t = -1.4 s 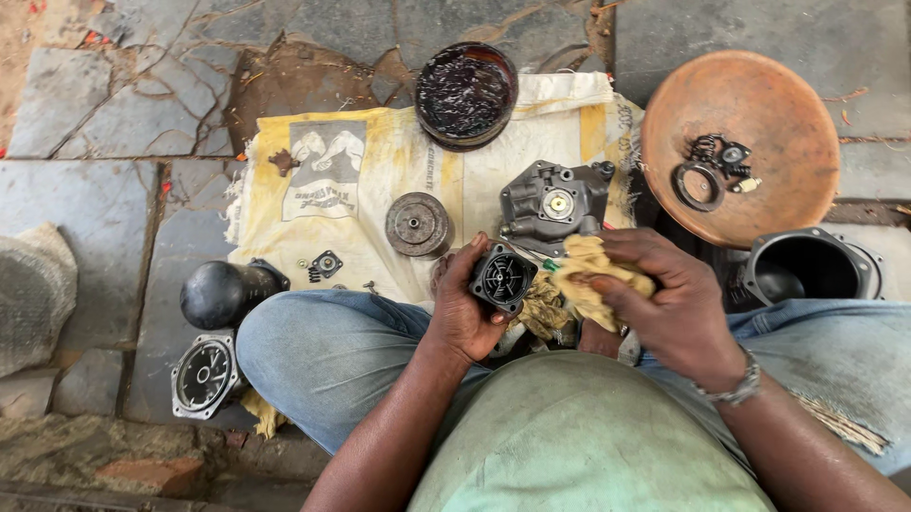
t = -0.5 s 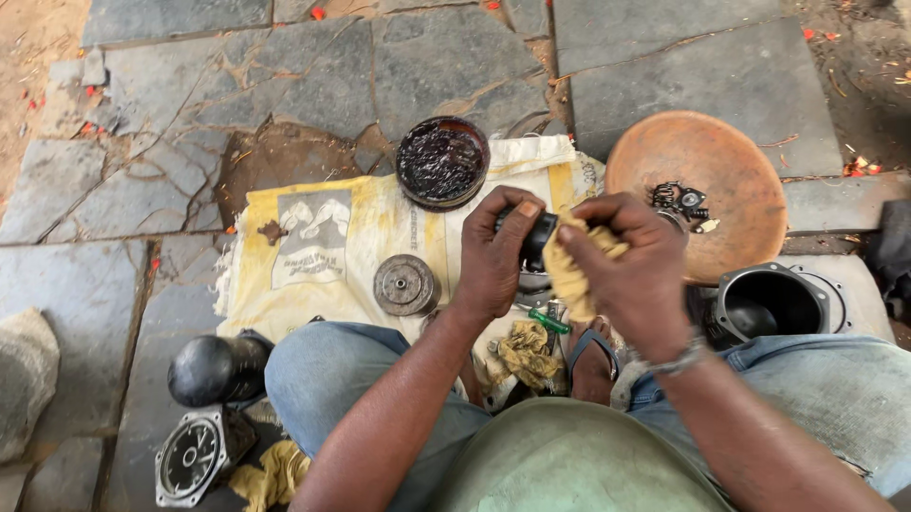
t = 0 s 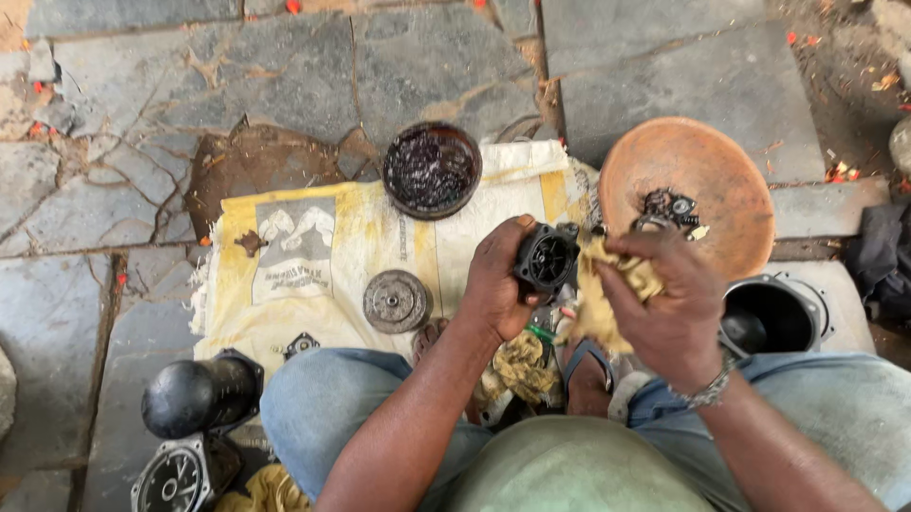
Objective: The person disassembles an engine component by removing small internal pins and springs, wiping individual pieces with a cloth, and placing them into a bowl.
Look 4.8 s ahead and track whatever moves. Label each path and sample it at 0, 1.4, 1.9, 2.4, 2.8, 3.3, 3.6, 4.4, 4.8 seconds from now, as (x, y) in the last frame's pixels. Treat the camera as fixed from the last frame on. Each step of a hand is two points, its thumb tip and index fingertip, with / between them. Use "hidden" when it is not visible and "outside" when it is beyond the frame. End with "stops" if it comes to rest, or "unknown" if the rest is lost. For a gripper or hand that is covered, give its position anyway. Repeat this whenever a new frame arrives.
black ribbed plastic cap with square flange: (545, 257) (538, 277) (529, 268) (521, 261) (534, 266) (540, 263) stops
yellow wiping cloth: (609, 292) (594, 292) (572, 306) (595, 341) (588, 307) (568, 321) (556, 322) (597, 312) (584, 334)
left hand: (522, 220)/(537, 236) (524, 234)/(541, 242) (511, 229)/(521, 238) (496, 220)/(522, 229) (507, 228)/(533, 235) (511, 230)/(529, 238) (520, 230)/(533, 241) (527, 235)/(537, 246) (522, 237)/(533, 250)
right hand: (595, 265)/(600, 250) (586, 272)/(587, 260) (564, 274)/(569, 261) (576, 312)/(578, 297) (579, 279)/(579, 264) (562, 300)/(558, 287) (543, 293)/(546, 287) (578, 297)/(585, 277) (567, 322)/(564, 307)

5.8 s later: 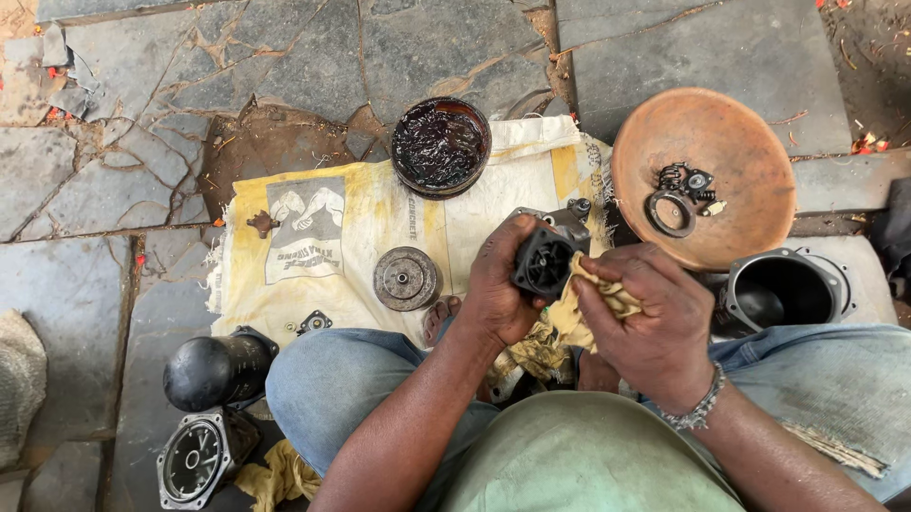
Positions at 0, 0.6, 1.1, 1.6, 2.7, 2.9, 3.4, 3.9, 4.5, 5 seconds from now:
black ribbed plastic cap with square flange: (545, 263) (548, 257) (554, 250) (555, 240) (561, 250) (556, 238) (581, 263) (569, 266) (508, 314) (403, 398)
yellow wiping cloth: (591, 299) (569, 310) (549, 304) (593, 277) (612, 288) (617, 344) (606, 355) (641, 257) (648, 374) (619, 364)
left hand: (520, 219)/(542, 231) (516, 215)/(538, 228) (530, 223)/(545, 237) (531, 223)/(548, 222) (572, 275)/(565, 217) (573, 272)/(559, 203) (583, 299)/(583, 226) (571, 288)/(575, 235) (558, 508)/(558, 478) (402, 462)/(364, 333)
right hand: (578, 281)/(587, 264) (567, 291)/(571, 278) (550, 295)/(554, 279) (590, 266)/(607, 242) (600, 309)/(602, 294) (612, 331)/(612, 324) (601, 313)/(596, 307) (586, 281)/(587, 258) (634, 347)/(635, 348) (605, 341)/(606, 337)

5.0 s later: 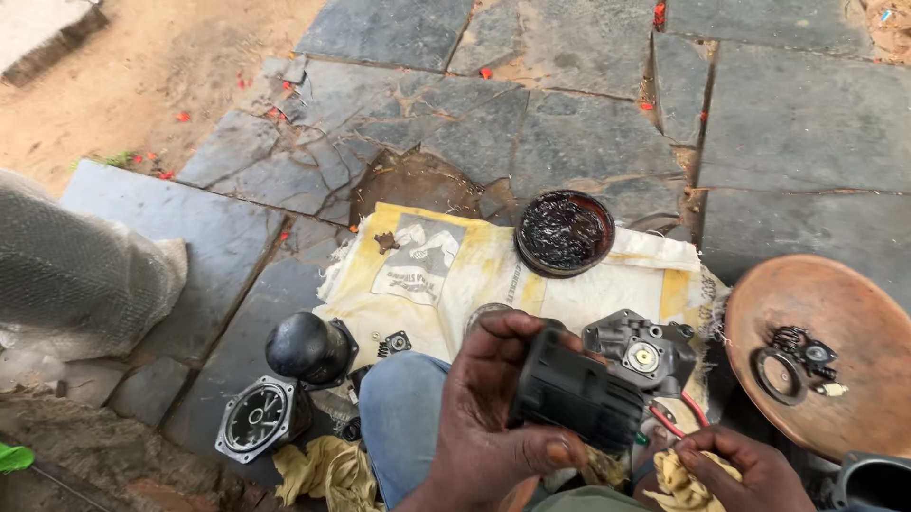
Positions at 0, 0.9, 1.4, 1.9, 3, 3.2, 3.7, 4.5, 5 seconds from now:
black ribbed plastic cap with square flange: (576, 394) (663, 358) (725, 340) (691, 338) (636, 348) stops
yellow wiping cloth: (689, 484) (630, 482) stops
left hand: (577, 440)/(544, 334) (643, 338)/(649, 348) (588, 287)/(596, 295) (605, 311)/(602, 306) (607, 376)/(621, 332) stops
right hand: (685, 450)/(686, 447) (667, 398)/(690, 351) (754, 355)/(739, 336) (694, 357)/(700, 324) (645, 378)/(654, 331) (648, 385)/(653, 338) (649, 388)/(657, 341) (642, 390)/(651, 344) (644, 390)/(649, 347)

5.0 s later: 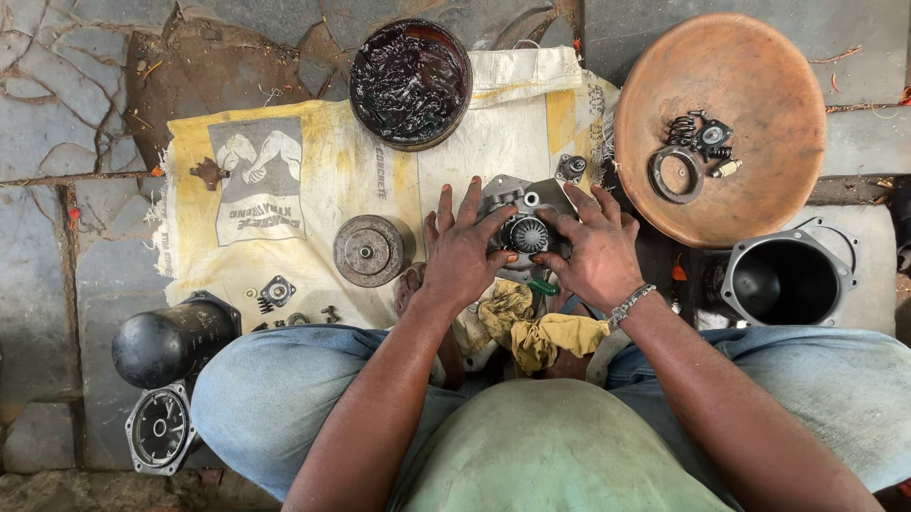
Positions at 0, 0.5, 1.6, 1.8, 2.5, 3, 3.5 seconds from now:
left hand: (512, 262)/(514, 211) (516, 266)/(515, 206) (515, 262)/(516, 211) (514, 263)/(515, 211) (513, 261)/(513, 206) (511, 253)/(497, 178) (256, 371)/(194, 343)
right hand: (545, 263)/(542, 214) (540, 262)/(539, 210) (539, 265)/(538, 213) (540, 265)/(537, 214) (556, 248)/(590, 172) (629, 219)/(635, 218) (616, 179)/(625, 169)

